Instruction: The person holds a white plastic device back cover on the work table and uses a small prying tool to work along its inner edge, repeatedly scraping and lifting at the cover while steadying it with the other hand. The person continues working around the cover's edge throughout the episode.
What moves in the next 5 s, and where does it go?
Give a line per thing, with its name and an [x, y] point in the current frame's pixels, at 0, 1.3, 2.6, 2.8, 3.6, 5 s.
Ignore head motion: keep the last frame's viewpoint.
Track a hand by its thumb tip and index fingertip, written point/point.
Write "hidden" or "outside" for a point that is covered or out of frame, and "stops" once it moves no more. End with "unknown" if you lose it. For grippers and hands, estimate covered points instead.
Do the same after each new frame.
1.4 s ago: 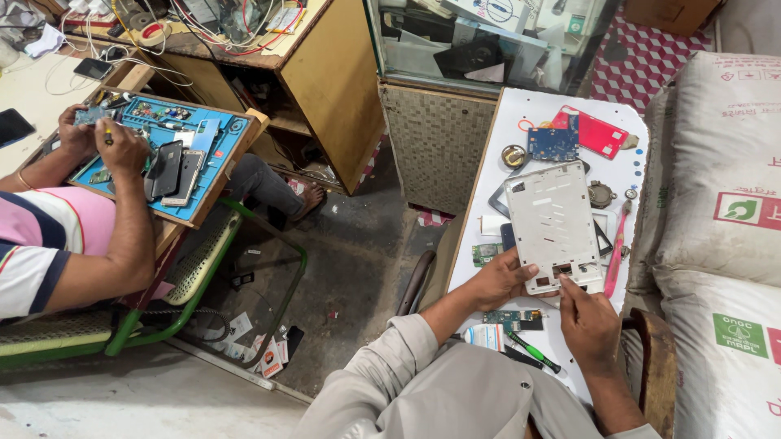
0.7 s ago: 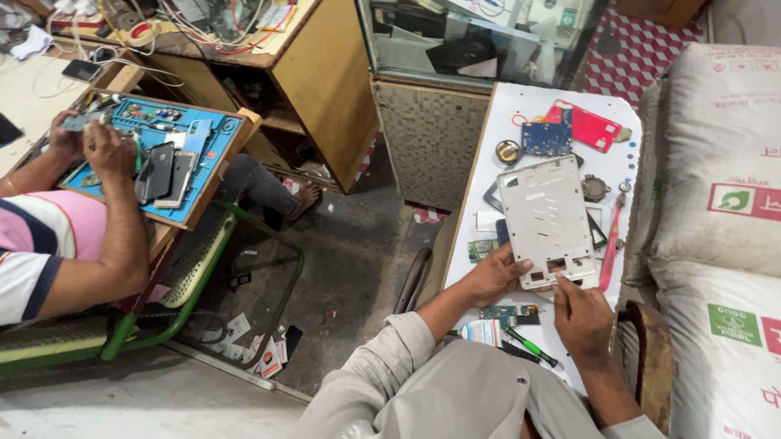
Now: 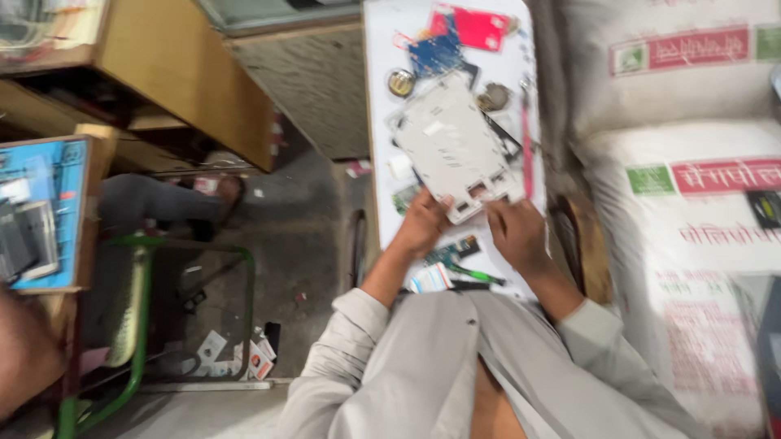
left hand: [452, 197]/[457, 186] [459, 209]/[462, 195] [454, 187]/[461, 167] stops

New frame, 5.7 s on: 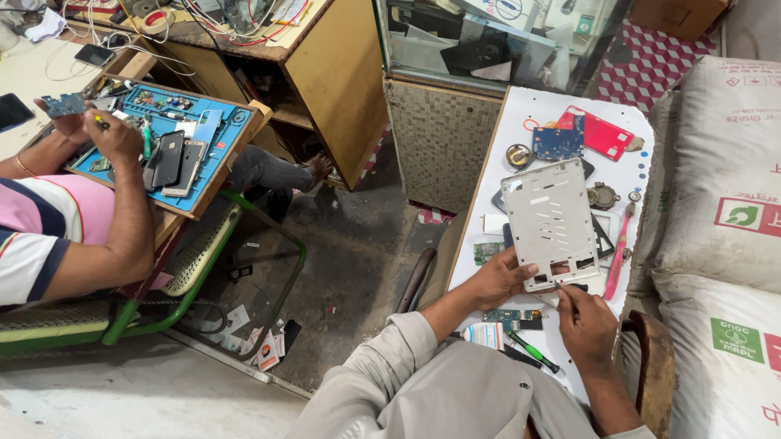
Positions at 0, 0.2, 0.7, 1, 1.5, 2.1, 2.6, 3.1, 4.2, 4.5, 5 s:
left hand: [535, 265]/[546, 251] [536, 265]/[547, 250] [525, 248]/[548, 245] [526, 252]/[549, 251] [527, 255]/[546, 254] [528, 258]/[547, 255] stops

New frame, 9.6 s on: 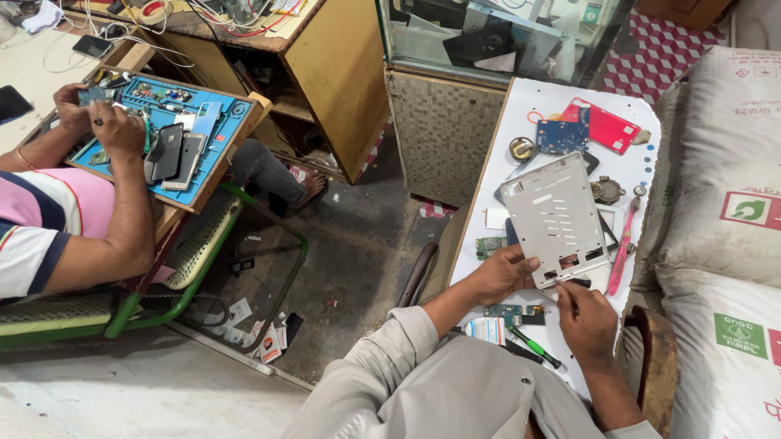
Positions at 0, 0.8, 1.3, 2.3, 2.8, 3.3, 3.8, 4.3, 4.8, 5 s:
small metal prying tool: [558, 283] [554, 283] [551, 287] [567, 282] [553, 287] [552, 285] [562, 280] [569, 277] [565, 279] [575, 278]
right hand: [560, 289]/[564, 284] [560, 289]/[563, 283] [558, 289]/[562, 285] [564, 287]/[569, 282] [554, 290]/[560, 285] [557, 289]/[561, 285] [563, 286]/[567, 280] [584, 295]/[571, 271] [570, 285]/[570, 277] [571, 288]/[571, 282]

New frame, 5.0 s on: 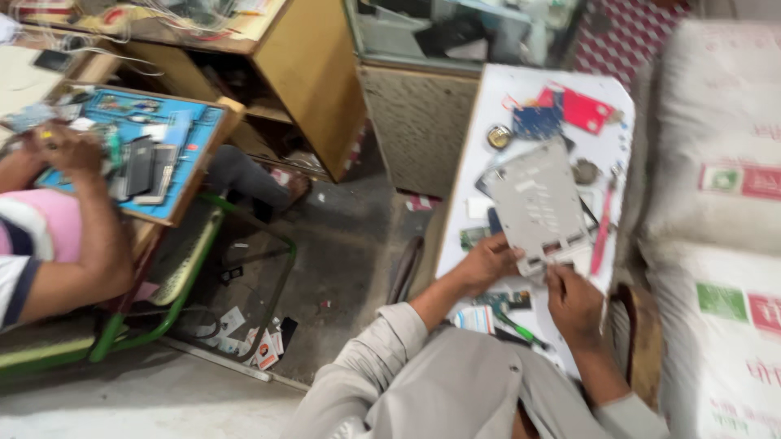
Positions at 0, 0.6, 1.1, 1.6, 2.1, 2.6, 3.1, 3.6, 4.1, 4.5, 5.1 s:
white plastic tablet back cover: [537, 205] [525, 218] [546, 215] [557, 223] stops
small metal prying tool: [558, 262] [588, 259] [615, 256] [582, 252] [578, 250] [566, 252] stops
left hand: [522, 251]/[531, 242] [512, 264]/[516, 262] [519, 259]/[532, 239] stops
right hand: [555, 272]/[555, 266] [573, 284]/[577, 278] [616, 270]/[618, 262] [583, 261]/[586, 261] [581, 264]/[579, 256] [573, 263]/[576, 257] stops

